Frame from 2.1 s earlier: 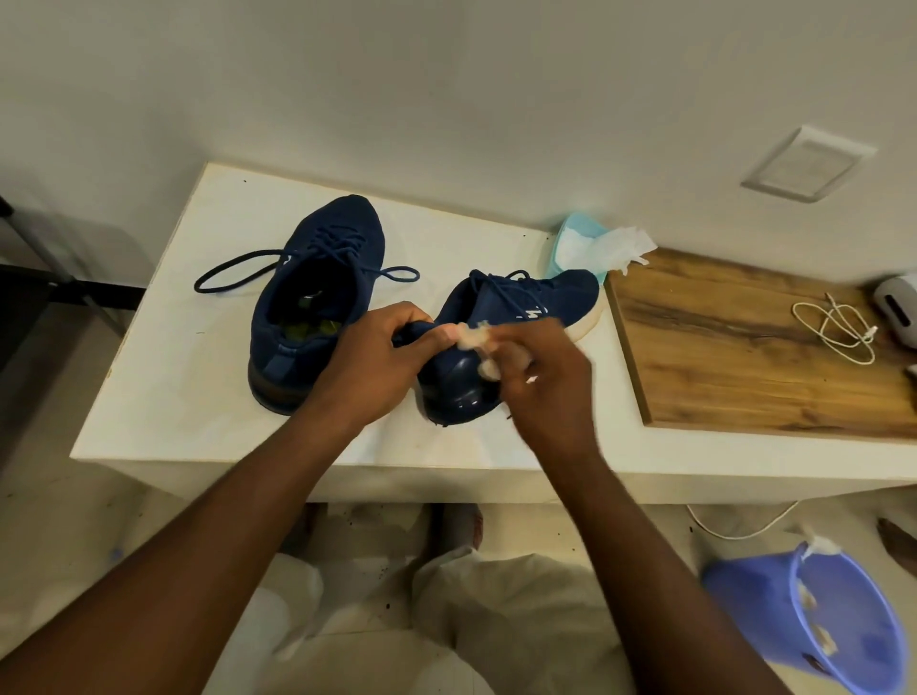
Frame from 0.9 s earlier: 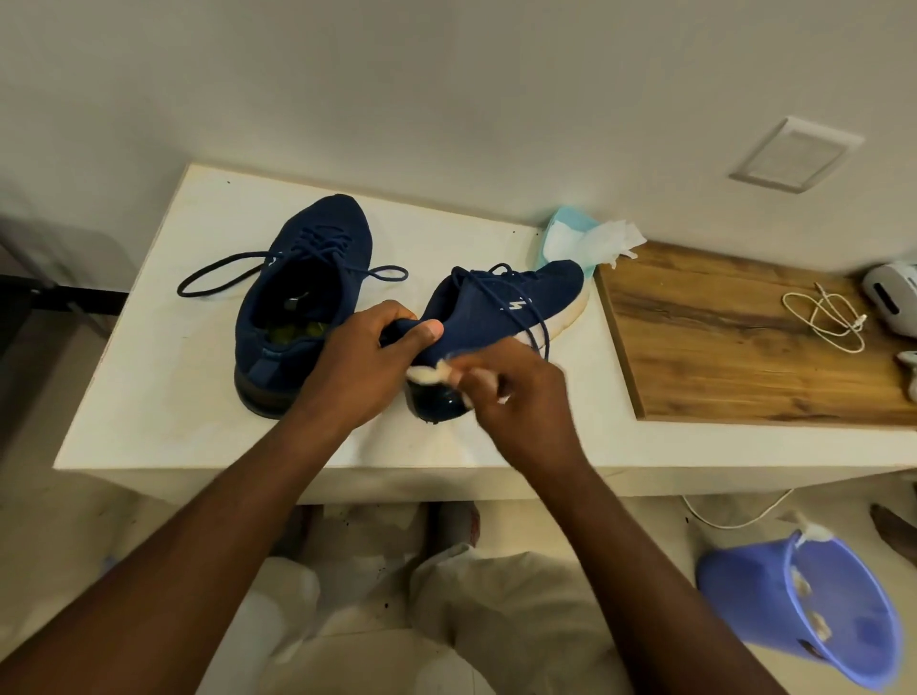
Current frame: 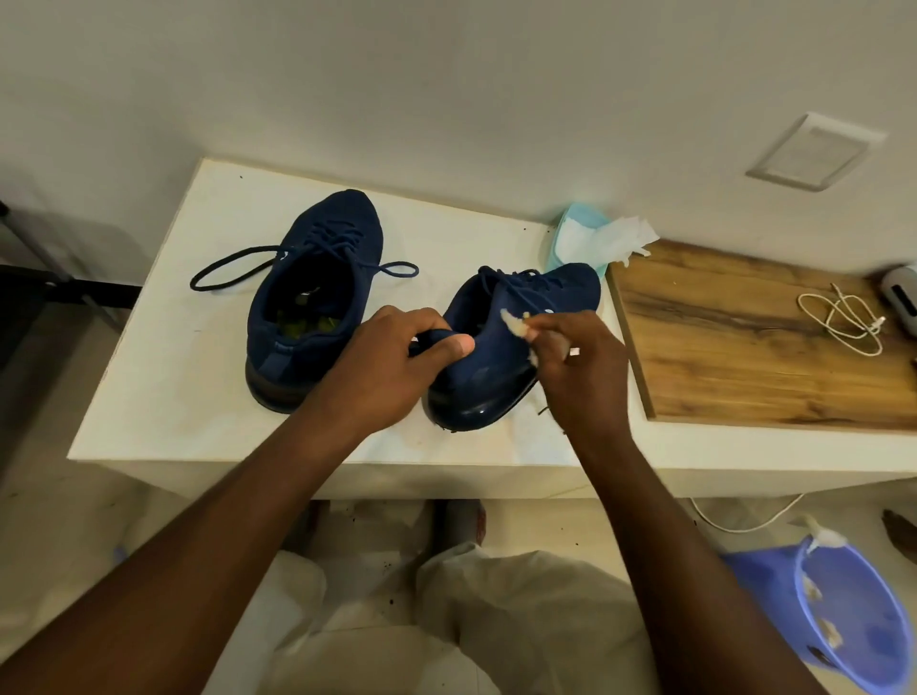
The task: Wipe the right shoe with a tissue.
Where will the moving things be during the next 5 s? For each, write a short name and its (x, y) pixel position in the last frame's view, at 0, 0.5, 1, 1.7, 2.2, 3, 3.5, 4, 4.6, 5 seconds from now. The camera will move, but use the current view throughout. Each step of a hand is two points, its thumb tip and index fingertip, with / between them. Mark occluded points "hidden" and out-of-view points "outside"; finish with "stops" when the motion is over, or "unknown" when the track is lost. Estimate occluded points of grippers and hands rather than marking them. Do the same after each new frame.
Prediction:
navy blue sneaker: (502, 344) (491, 364) (494, 366) (486, 367) (484, 367) (475, 371) (446, 381) (459, 373) (460, 379) (473, 392)
crumpled soiled tissue: (520, 330) (557, 348) (562, 348) (499, 385) (558, 353) (548, 318) (481, 320) (535, 341) (511, 342) (529, 330)
left hand: (467, 338)/(454, 356) (463, 393)/(444, 388) (486, 383)/(484, 337) (483, 363)/(472, 345) (492, 375)/(476, 372) (498, 404)/(508, 331) (481, 415)/(495, 351) (497, 391)/(501, 337) (489, 378)/(477, 333) (471, 376)/(483, 365)
right hand: (541, 329)/(531, 320) (572, 340)/(561, 334) (573, 350)/(563, 341) (497, 401)/(501, 386) (560, 345)/(560, 340) (563, 326)/(551, 313) (515, 325)/(495, 318) (557, 348)/(541, 342) (515, 365)/(508, 354) (547, 343)/(536, 327)

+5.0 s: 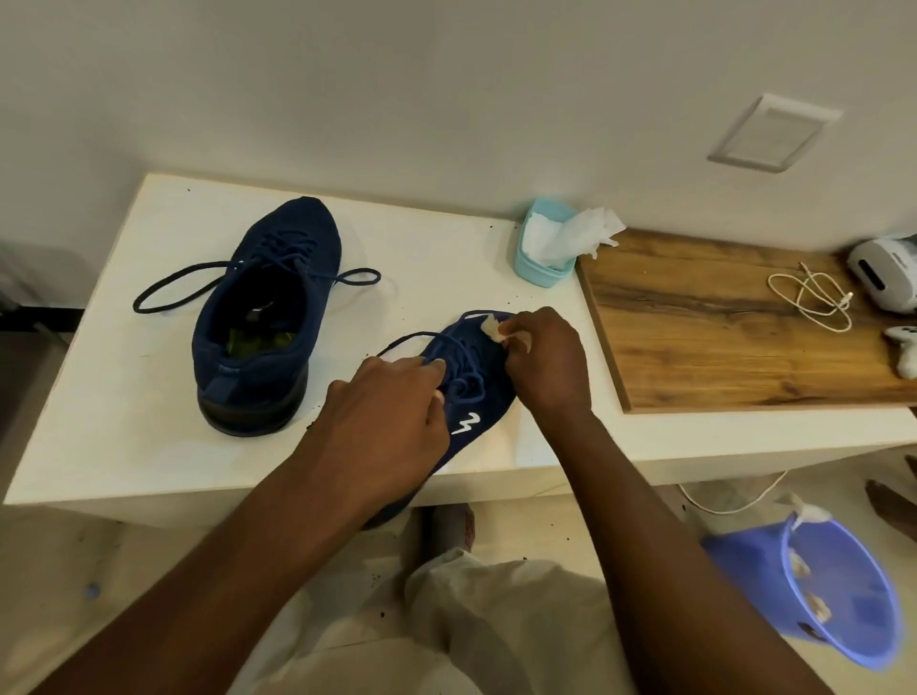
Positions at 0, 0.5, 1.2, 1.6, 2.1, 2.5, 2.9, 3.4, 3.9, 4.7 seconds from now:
navy blue sneaker: (437, 401) (429, 427) (437, 429) (435, 427) (430, 375) (431, 374) (426, 381) (432, 384) (461, 355) (456, 358)
crumpled soiled tissue: (497, 331) (483, 353) (471, 344) (477, 348) (457, 335) (474, 315) (433, 325) (446, 334) (460, 291) (421, 340)
left hand: (433, 385)/(446, 372) (435, 392)/(439, 365) (426, 370)/(435, 342) (423, 370)/(431, 346) (415, 345)/(406, 298) (441, 394)/(443, 365) (422, 357)/(437, 352) (432, 344)/(437, 323) (438, 308)/(462, 329) (438, 361)/(450, 331)
right hand: (516, 343)/(504, 328) (495, 374)/(486, 363) (492, 361)/(478, 354) (492, 367)/(479, 360) (468, 355)/(460, 344) (484, 324)/(480, 320) (444, 336)/(433, 331) (451, 376)/(436, 334) (465, 313)/(460, 299) (453, 376)/(422, 354)

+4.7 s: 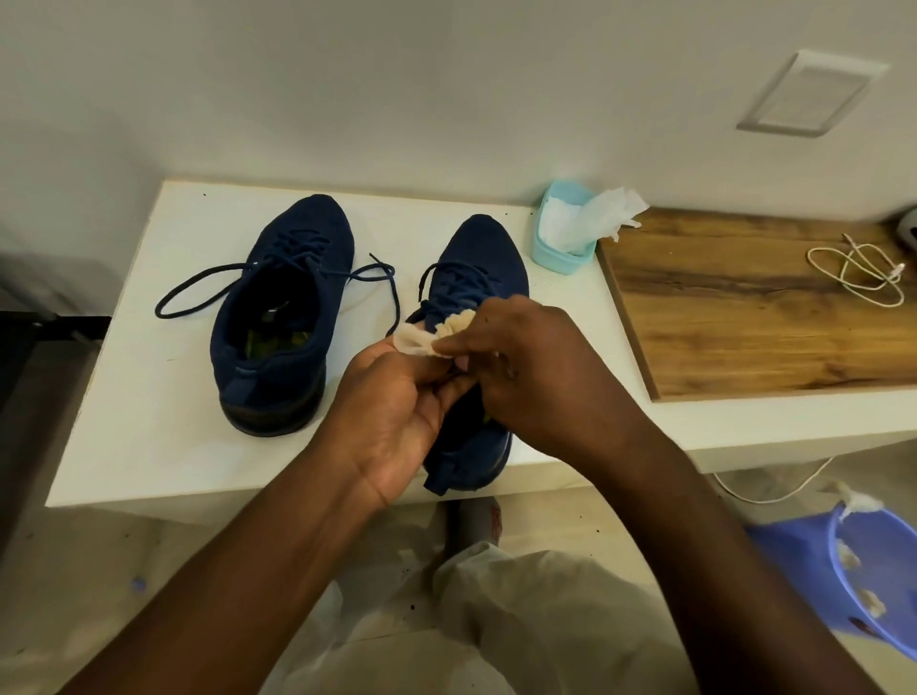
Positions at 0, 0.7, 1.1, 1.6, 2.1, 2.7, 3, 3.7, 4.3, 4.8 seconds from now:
navy blue sneaker: (471, 351) (472, 359) (470, 357) (466, 366) (481, 371) (476, 357) (487, 351) (467, 313) (471, 312) (467, 297)
crumpled soiled tissue: (434, 334) (518, 280) (494, 303) (452, 322) (463, 324) (544, 332) (539, 291) (505, 349) (508, 366) (566, 346)
left hand: (453, 355)/(465, 324) (469, 329)/(489, 324) (490, 363)/(490, 334) (469, 357)/(477, 324) (483, 368)/(494, 325) (509, 479)/(508, 419) (530, 401)/(519, 364) (491, 380)/(496, 341) (493, 377)/(496, 344) (514, 329)/(482, 311)
right hand: (468, 370)/(436, 348) (541, 292)/(526, 265) (519, 317)/(500, 294) (476, 355)/(450, 326) (494, 345)/(466, 328) (558, 314)/(550, 310) (531, 299)/(540, 275) (500, 374)/(501, 355) (509, 374)/(512, 366) (565, 353)/(566, 343)

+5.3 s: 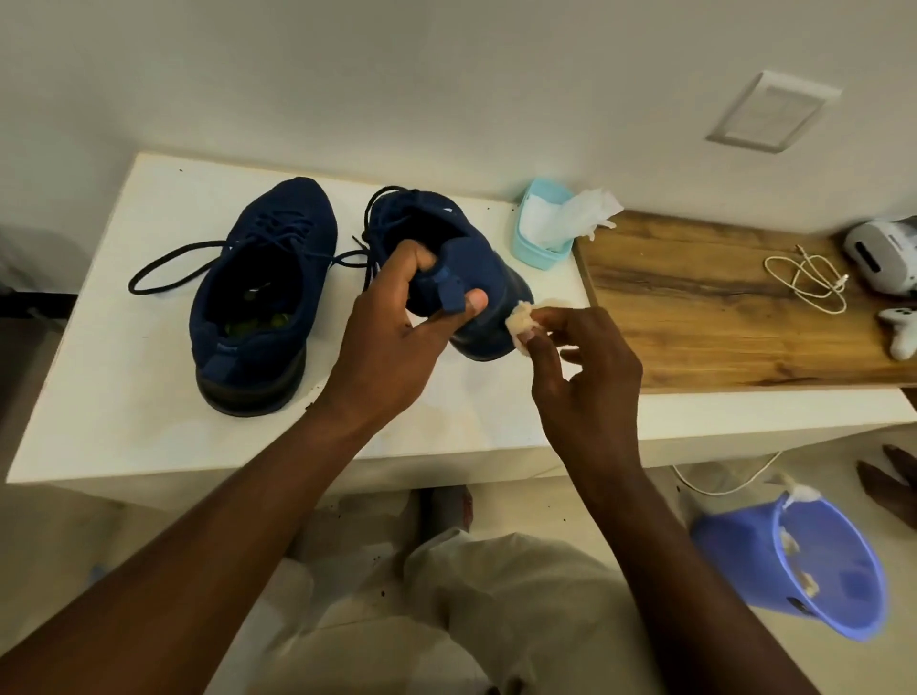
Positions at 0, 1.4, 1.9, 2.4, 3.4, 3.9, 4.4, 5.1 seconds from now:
navy blue sneaker: (444, 269) (435, 299) (440, 328) (432, 331) (412, 332) (403, 342) (411, 354) (414, 357)
crumpled soiled tissue: (521, 325) (498, 351) (465, 399) (452, 365) (439, 224) (462, 259) (473, 264) (480, 267)
left hand: (479, 294)/(451, 281) (444, 369)/(437, 337) (490, 411)/(459, 376) (422, 364)/(424, 367) (404, 317)/(411, 323) (426, 322)/(392, 296) (439, 341)/(412, 303) (444, 346)/(409, 298)
right hand: (525, 330)/(535, 315) (514, 348)/(508, 331) (467, 412)/(466, 392) (480, 364)/(471, 349) (473, 239)/(450, 223) (461, 274)/(458, 244) (473, 253)/(470, 252) (483, 260)/(471, 257)

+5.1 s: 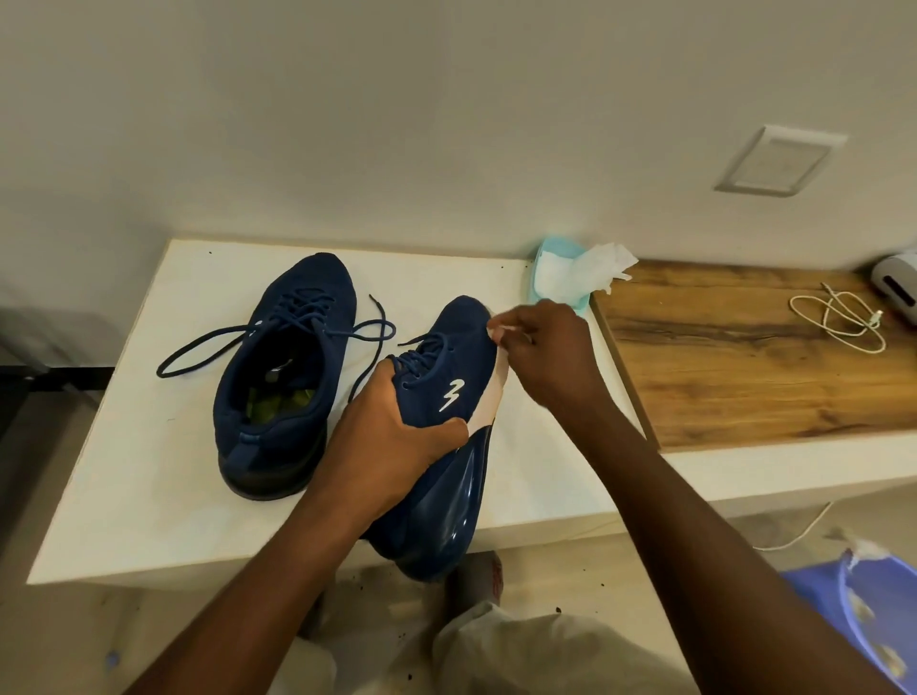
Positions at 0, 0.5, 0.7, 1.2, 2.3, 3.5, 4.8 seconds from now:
crumpled soiled tissue: (499, 332) (500, 344) (485, 315) (506, 354) (489, 306) (538, 397) (524, 349)
left hand: (467, 421)/(430, 372) (458, 418)/(421, 371) (467, 423)/(429, 373) (466, 422)/(423, 372) (473, 424)/(430, 372) (483, 456)/(470, 386) (519, 446)/(523, 486)
right hand: (501, 326)/(489, 323) (503, 337)/(491, 333) (491, 309)/(477, 309) (508, 351)/(500, 346) (494, 302)/(486, 299) (537, 407)/(531, 370) (533, 350)/(530, 343)

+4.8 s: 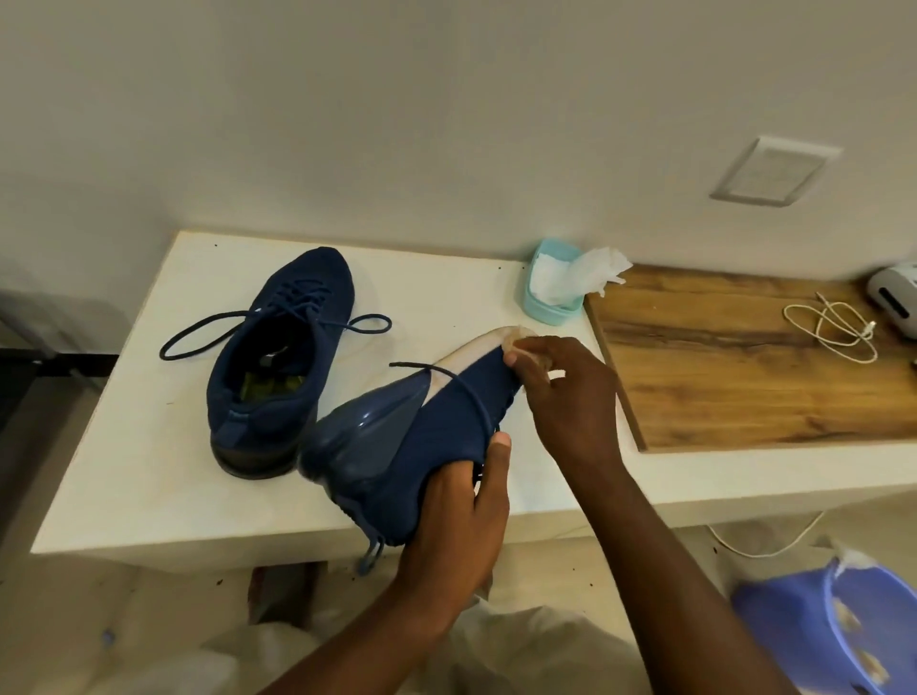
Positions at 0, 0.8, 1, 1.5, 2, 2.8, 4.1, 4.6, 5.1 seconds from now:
navy blue sneaker: (423, 434) (412, 432) (422, 433) (423, 445) (415, 447) (423, 425) (420, 416) (413, 414) (485, 365)
crumpled soiled tissue: (513, 345) (455, 347) (502, 333) (488, 343) (486, 321) (531, 319) (516, 324) (474, 351) (545, 339)
left hand: (503, 437)/(506, 476) (491, 433)/(494, 483) (504, 444)/(504, 478) (511, 446)/(511, 470) (507, 450)/(503, 460) (484, 433)/(494, 484) (466, 413)/(475, 475) (462, 375)/(478, 376) (486, 299)/(501, 311)
right hand: (521, 346)/(519, 340) (485, 357)/(465, 346) (532, 343)/(514, 319) (499, 342)/(487, 333) (480, 354)/(465, 341) (544, 333)/(535, 318) (537, 322)/(524, 302) (504, 351)/(476, 329) (558, 335)/(554, 317)

